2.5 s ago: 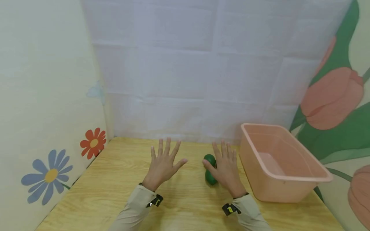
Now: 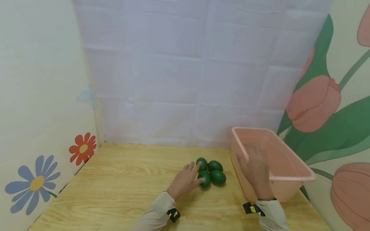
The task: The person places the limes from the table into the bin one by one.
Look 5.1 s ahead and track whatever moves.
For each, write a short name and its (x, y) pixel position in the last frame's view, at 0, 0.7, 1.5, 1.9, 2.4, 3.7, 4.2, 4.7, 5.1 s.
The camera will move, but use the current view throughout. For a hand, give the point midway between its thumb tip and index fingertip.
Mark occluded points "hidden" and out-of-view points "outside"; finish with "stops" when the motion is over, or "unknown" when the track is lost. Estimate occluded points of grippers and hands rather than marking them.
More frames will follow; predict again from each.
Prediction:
green lime: (204, 179) (204, 179) (206, 180) (206, 179) (208, 177) (215, 170) (216, 168) (217, 166) (219, 164)
left hand: (196, 171) (202, 175) (204, 180) (203, 180) (205, 175) (211, 168) (212, 166) (213, 165) (214, 164)
right hand: (235, 149) (250, 148) (268, 150) (278, 152) (291, 157) stops

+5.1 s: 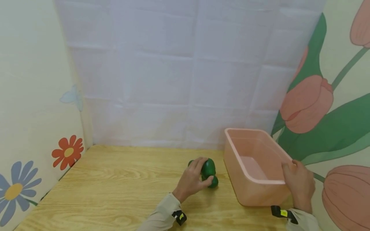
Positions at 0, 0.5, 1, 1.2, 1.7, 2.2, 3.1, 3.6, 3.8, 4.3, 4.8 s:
green lime: (208, 168) (211, 168) (213, 167) (214, 167) (217, 167) (222, 167) (229, 166) (233, 166) (234, 165) (236, 164) (240, 163)
left hand: (204, 167) (207, 167) (209, 167) (210, 167) (212, 166) (218, 167) (224, 166) (228, 166) (229, 166) (232, 164) (235, 163)

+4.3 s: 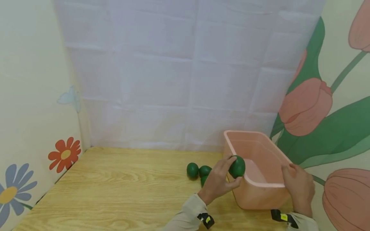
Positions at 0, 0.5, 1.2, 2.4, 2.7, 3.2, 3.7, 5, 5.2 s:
green lime: (236, 167) (240, 165) (245, 164) (252, 166) (252, 166) hidden hidden hidden hidden
left hand: (232, 167) (235, 165) (240, 164) (249, 166) (249, 165) (248, 167) (245, 169) (233, 166) (232, 166)

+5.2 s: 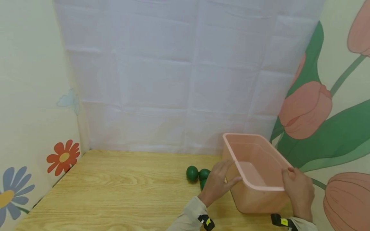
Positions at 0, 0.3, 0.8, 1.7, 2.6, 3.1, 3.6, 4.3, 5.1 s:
left hand: (232, 169) (229, 170) (225, 171) (221, 173) (216, 176) (214, 178) (212, 181) (211, 189) (210, 187)

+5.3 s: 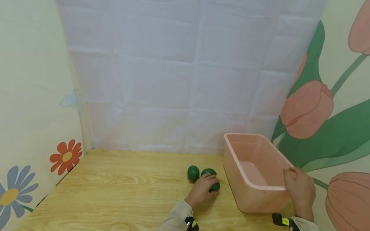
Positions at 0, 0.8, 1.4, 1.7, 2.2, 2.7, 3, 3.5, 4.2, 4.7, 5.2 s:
green lime: (213, 185) (216, 181) (218, 179) (219, 178) (221, 177) (223, 175) (224, 175) (225, 174) (226, 172) (227, 169) (229, 168)
left hand: (212, 186) (215, 180) (217, 177) (218, 176) (219, 174) (221, 173) (222, 172) (223, 172) (223, 169) (224, 168) (226, 166)

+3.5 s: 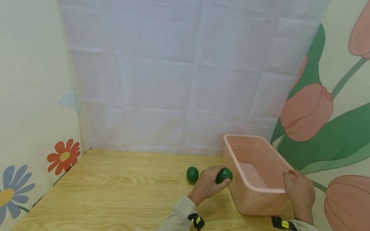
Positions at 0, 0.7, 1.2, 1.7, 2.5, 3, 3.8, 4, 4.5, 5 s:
green lime: (224, 176) (226, 173) (226, 171) (228, 170) (231, 167) (234, 165) (237, 164) (239, 164) (242, 163) (245, 163)
left hand: (222, 173) (223, 171) (224, 169) (226, 168) (228, 165) (230, 165) (234, 163) (235, 163) (239, 163) (241, 163)

